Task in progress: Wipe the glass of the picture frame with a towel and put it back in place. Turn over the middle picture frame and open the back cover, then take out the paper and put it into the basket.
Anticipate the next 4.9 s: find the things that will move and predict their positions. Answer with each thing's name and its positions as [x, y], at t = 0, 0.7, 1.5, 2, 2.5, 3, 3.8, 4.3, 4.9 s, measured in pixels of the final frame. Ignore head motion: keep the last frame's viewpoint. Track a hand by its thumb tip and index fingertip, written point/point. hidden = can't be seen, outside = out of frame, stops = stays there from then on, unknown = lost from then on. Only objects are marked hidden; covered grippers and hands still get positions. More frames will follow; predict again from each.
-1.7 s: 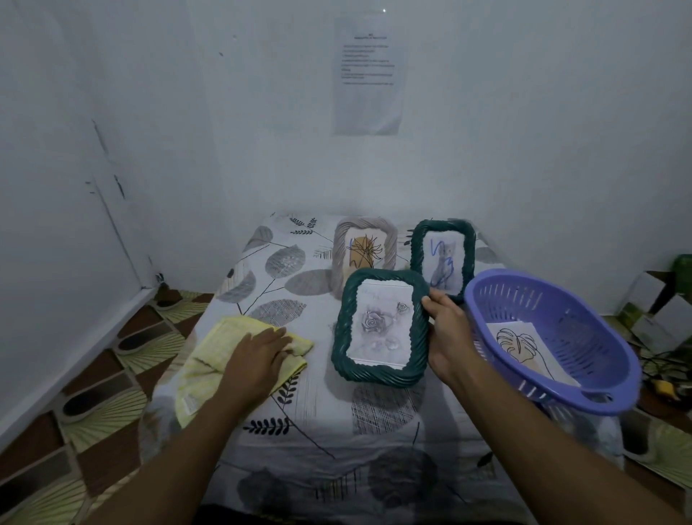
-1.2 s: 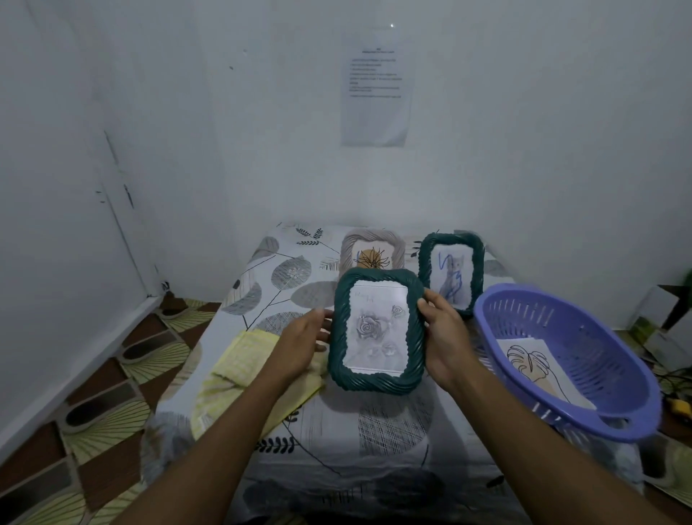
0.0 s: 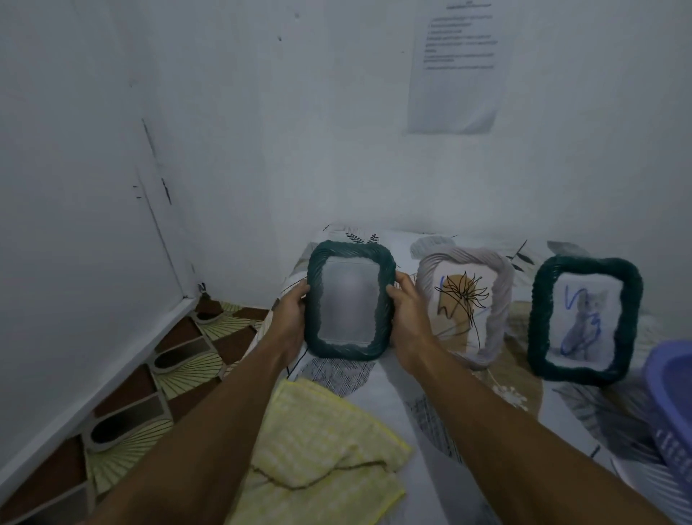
gray picture frame: [463, 306] [463, 306] [475, 306] [488, 322] [501, 415] [543, 395] [515, 459] [512, 490] [509, 521]
brown cardboard back cover: hidden hidden hidden hidden hidden hidden [506, 446] [502, 482] [501, 512]
paper with orange palm drawing: [462, 306] [462, 306] [477, 309] [492, 321] [503, 416] [553, 387] hidden hidden hidden
left hand: [312, 285]/[330, 287] [430, 414]/[419, 379] [453, 281]/[419, 255] [447, 291]/[445, 280] [435, 358]/[430, 343] [491, 345]/[485, 370] [459, 398]/[456, 368] [476, 416]/[446, 369] [454, 413]/[449, 421]
right hand: [385, 289]/[375, 276] [507, 426]/[496, 421] [531, 437]/[516, 415] [543, 438]/[526, 420] [570, 396]/[561, 360] [500, 442]/[512, 393] [575, 449]/[574, 451] [548, 430]/[554, 392] [521, 426]/[533, 437]

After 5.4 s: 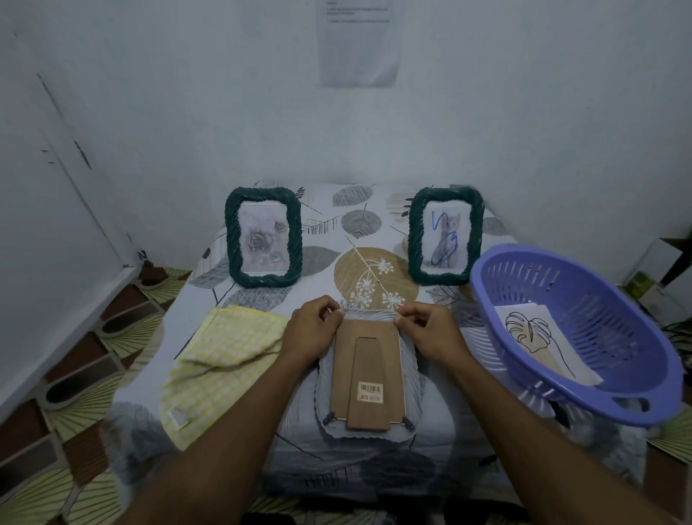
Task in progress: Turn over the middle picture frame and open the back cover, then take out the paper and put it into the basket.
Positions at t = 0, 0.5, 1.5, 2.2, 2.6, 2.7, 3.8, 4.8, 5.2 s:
gray picture frame: [368, 375] [370, 363] [371, 363] [369, 361] [383, 363] [384, 362] [399, 358] stops
brown cardboard back cover: [368, 372] [369, 362] [369, 363] [369, 361] [383, 363] [384, 362] [397, 354] [336, 341] [299, 350]
left hand: [343, 309]/[340, 318] [329, 308]/[336, 307] [339, 386]/[327, 355] [323, 377]/[323, 354] [338, 354]/[335, 351] [349, 353]/[342, 348] [413, 363]/[365, 340] [266, 349]/[267, 334] [232, 340]/[237, 322]
right hand: [394, 319]/[394, 317] [403, 309]/[396, 303] [401, 391]/[407, 364] [414, 387]/[409, 369] [433, 357]/[425, 347] [432, 354]/[425, 344] [440, 354]/[429, 341] [370, 335]/[362, 329] [326, 338]/[326, 327]

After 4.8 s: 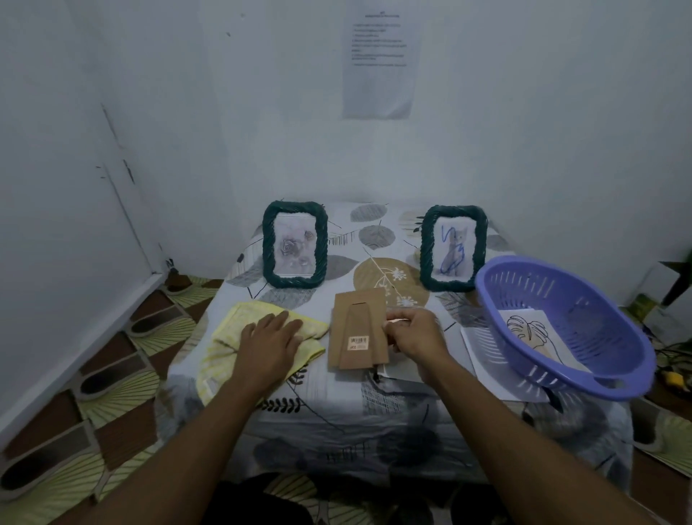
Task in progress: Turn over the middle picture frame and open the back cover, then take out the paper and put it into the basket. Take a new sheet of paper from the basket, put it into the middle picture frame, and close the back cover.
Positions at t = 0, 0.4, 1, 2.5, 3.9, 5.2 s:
brown cardboard back cover: [359, 329] [325, 338] stops
paper with orange palm drawing: [404, 366] [404, 366] [398, 343] [473, 334] hidden hidden
paper with monstera leaf drawing: [533, 337] [533, 337] [533, 337] [533, 337] [504, 326] [441, 299]
left hand: [299, 335]/[297, 325] [269, 328]/[270, 315] [332, 323]/[332, 313] [432, 329]/[429, 319] [501, 308]/[490, 288] [426, 266]/[424, 263]
right hand: [388, 326]/[381, 321] [350, 329]/[350, 320] [391, 328]/[388, 325] [500, 345]/[506, 341] [498, 326]/[521, 324] [463, 270]/[462, 252]

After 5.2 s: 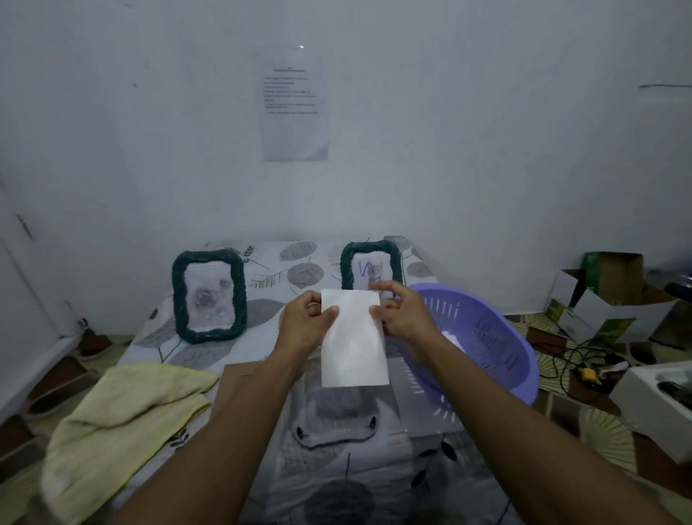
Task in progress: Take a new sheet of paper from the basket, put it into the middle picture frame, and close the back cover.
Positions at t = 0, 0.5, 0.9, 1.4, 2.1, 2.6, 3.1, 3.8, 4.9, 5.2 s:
paper with monstera leaf drawing: [354, 338] [330, 386] [331, 394] stops
left hand: [335, 308]/[333, 305] [309, 358]/[306, 348] [310, 371]/[305, 350] [312, 371]/[305, 361] [310, 372]/[305, 362] [311, 372]/[305, 362] [305, 362]/[300, 349] stops
right hand: [370, 307]/[368, 289] [345, 360]/[343, 336] [345, 368]/[342, 341] [350, 373]/[350, 362] [349, 374]/[354, 356] [349, 375]/[352, 355] [355, 357]/[354, 349] [355, 361]/[353, 350] [363, 358]/[351, 349] [363, 358]/[351, 350]

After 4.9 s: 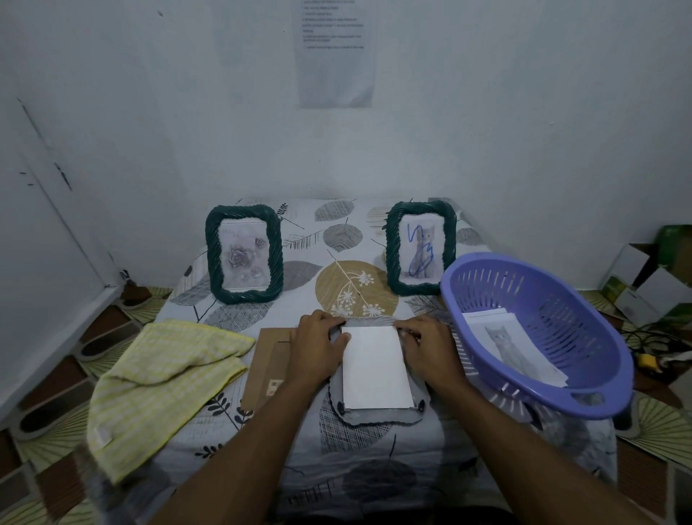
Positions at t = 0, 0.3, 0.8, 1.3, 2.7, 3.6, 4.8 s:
gray picture frame: [376, 370] [376, 370] [376, 370] [376, 370] [376, 370] [376, 370] [354, 374]
brown cardboard back cover: [270, 367] [270, 367] [270, 367] [284, 369] [375, 357] [375, 367] [354, 372]
left hand: [347, 331]/[343, 317] [348, 331]/[343, 317] [341, 322]/[335, 311] [302, 351]/[285, 334] [346, 338]/[345, 314] [350, 348]/[348, 323] [328, 331]/[323, 319]
right hand: [409, 332]/[395, 321] [409, 332]/[396, 322] [406, 328]/[400, 321] [379, 349]/[379, 335] [406, 335]/[404, 317] [396, 350]/[394, 327] [379, 338]/[380, 327]

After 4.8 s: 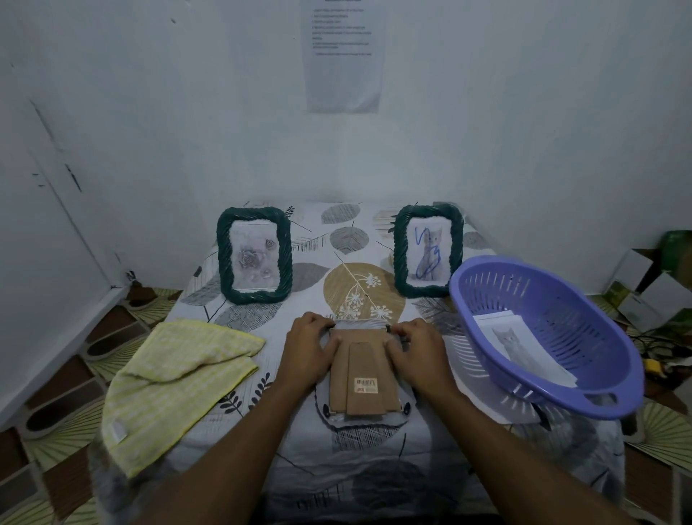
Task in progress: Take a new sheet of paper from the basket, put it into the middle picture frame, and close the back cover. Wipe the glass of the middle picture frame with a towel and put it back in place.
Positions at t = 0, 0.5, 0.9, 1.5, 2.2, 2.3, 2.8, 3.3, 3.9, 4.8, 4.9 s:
gray picture frame: [362, 375] [364, 375] [363, 375] [362, 374] [365, 374] [365, 374] [364, 373] [368, 368] [362, 337] [354, 358] [352, 357]
paper with monstera leaf drawing: hidden hidden hidden hidden hidden hidden hidden hidden [364, 332] [354, 355] [351, 354]
left hand: [338, 331]/[332, 320] [339, 332]/[336, 324] [339, 332]/[334, 321] [343, 420]/[324, 397] [346, 430]/[337, 409] [348, 428]/[337, 407] [344, 421]/[329, 396] [366, 372]/[360, 362] [337, 333]/[352, 322] [240, 349]/[242, 360] [249, 327]/[258, 333]
right hand: [388, 339]/[388, 328] [386, 339]/[385, 326] [387, 337]/[386, 327] [395, 419]/[406, 404] [393, 419]/[397, 403] [394, 417]/[398, 403] [393, 418]/[399, 401] [423, 369]/[407, 352] [404, 323]/[400, 308] [393, 345]/[383, 330] [390, 341]/[381, 327]

